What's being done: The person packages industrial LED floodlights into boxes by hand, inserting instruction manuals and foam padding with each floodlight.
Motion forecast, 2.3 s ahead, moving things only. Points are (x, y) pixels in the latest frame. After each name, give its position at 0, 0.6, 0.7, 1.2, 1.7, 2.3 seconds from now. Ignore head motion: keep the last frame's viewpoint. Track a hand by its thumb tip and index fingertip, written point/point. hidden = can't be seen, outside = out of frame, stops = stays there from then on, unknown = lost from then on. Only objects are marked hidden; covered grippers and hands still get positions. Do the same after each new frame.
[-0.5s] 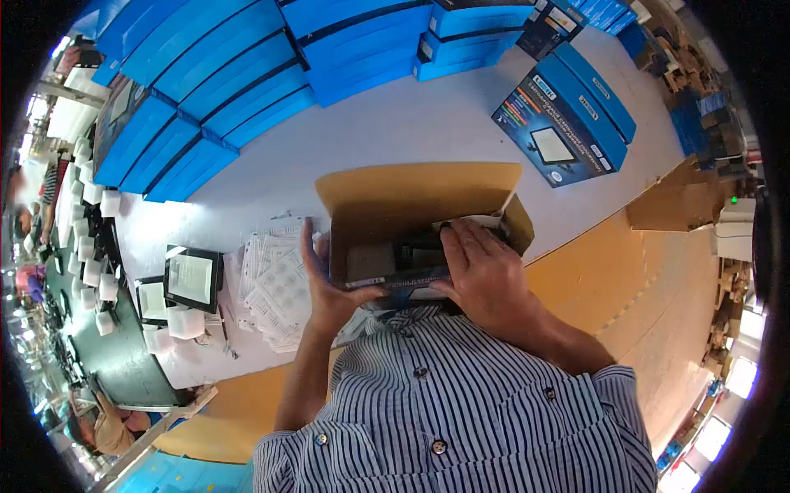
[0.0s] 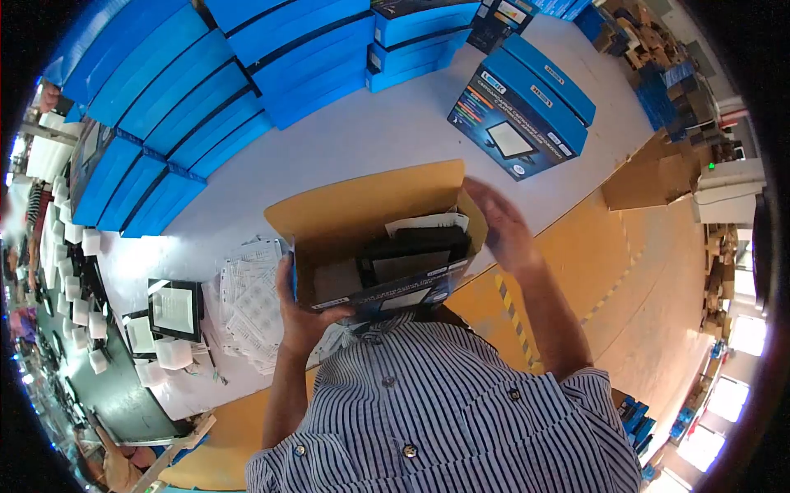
blue cardboard floodlight box: (380, 246) (375, 262) (373, 258) (367, 259) (366, 257) (392, 286)
left hand: (352, 316)/(289, 256) (319, 276)/(293, 257) (318, 275)/(281, 246) (344, 288)/(325, 242) (337, 288)/(331, 255) (358, 319)/(361, 305)
right hand: (488, 203)/(469, 185) (434, 220)/(420, 195) (438, 238)/(429, 222) (423, 266)/(399, 244) (427, 268)/(402, 248) (452, 302)/(427, 260)

